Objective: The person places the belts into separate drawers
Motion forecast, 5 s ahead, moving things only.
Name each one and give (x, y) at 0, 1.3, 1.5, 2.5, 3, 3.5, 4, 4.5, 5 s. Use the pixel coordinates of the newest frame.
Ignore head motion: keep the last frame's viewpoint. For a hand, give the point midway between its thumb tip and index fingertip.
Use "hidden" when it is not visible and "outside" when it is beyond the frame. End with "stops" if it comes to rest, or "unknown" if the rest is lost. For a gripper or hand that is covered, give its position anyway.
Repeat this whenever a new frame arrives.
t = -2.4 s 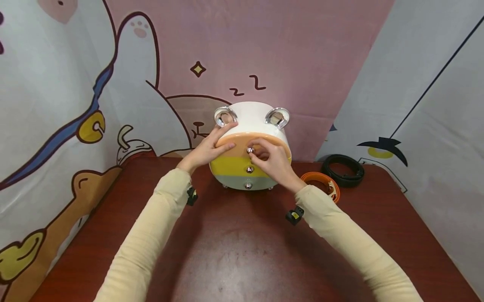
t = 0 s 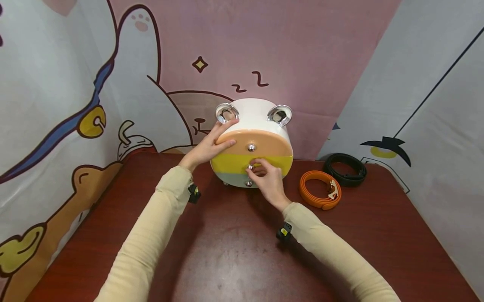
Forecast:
yellow drawer: (243, 164) (244, 168) (244, 170) (245, 173) (245, 176) (245, 177) (246, 179) (247, 181) (249, 183)
right hand: (253, 168) (251, 173) (252, 176) (251, 184) (250, 188) (250, 192) (251, 197) (250, 200) (251, 204)

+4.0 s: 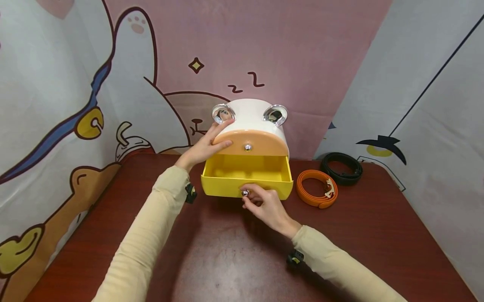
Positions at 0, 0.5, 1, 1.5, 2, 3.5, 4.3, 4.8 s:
right hand: (247, 196) (246, 199) (248, 203) (247, 202) (248, 205) (252, 207) (285, 168) (299, 164)

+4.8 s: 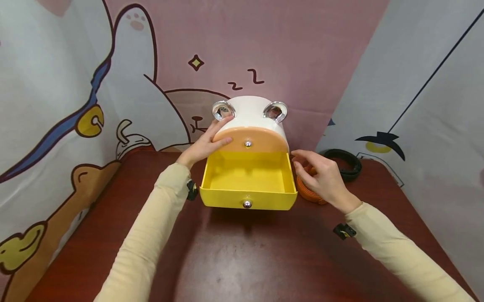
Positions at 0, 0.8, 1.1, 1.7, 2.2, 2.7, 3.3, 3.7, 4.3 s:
right hand: (299, 160) (318, 158) (323, 158) (332, 164) (333, 171) (335, 178) stops

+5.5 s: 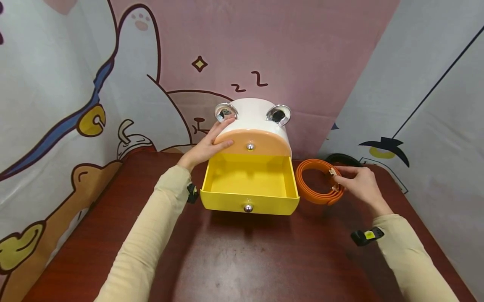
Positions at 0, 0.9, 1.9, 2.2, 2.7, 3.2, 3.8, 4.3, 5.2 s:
coiled orange belt: (320, 181) (325, 174) (315, 166) (308, 167) (295, 170) (282, 171) (269, 173) (264, 175) (258, 176)
right hand: (340, 173) (347, 165) (336, 155) (330, 156) (315, 158) (300, 158) (287, 160) (280, 162) (278, 169)

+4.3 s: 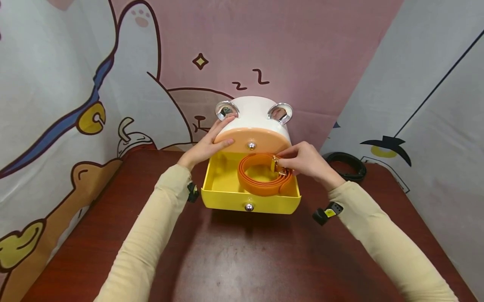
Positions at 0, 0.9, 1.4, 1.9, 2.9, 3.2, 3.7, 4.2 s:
coiled orange belt: (265, 174) (260, 175) (251, 177) stops
right hand: (281, 161) (279, 168) (269, 170) (267, 177) (261, 193) (257, 199) (255, 208) (258, 211)

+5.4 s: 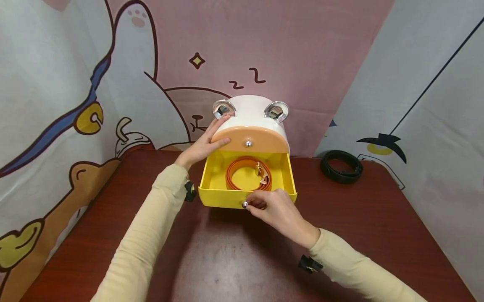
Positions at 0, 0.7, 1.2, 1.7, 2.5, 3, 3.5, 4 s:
yellow drawer: (241, 194) (242, 194) (240, 188) (241, 185) (240, 174) (239, 169) (240, 166) (240, 163)
right hand: (250, 207) (249, 207) (248, 200) (249, 196) (251, 183) (250, 176) (251, 171) (252, 167)

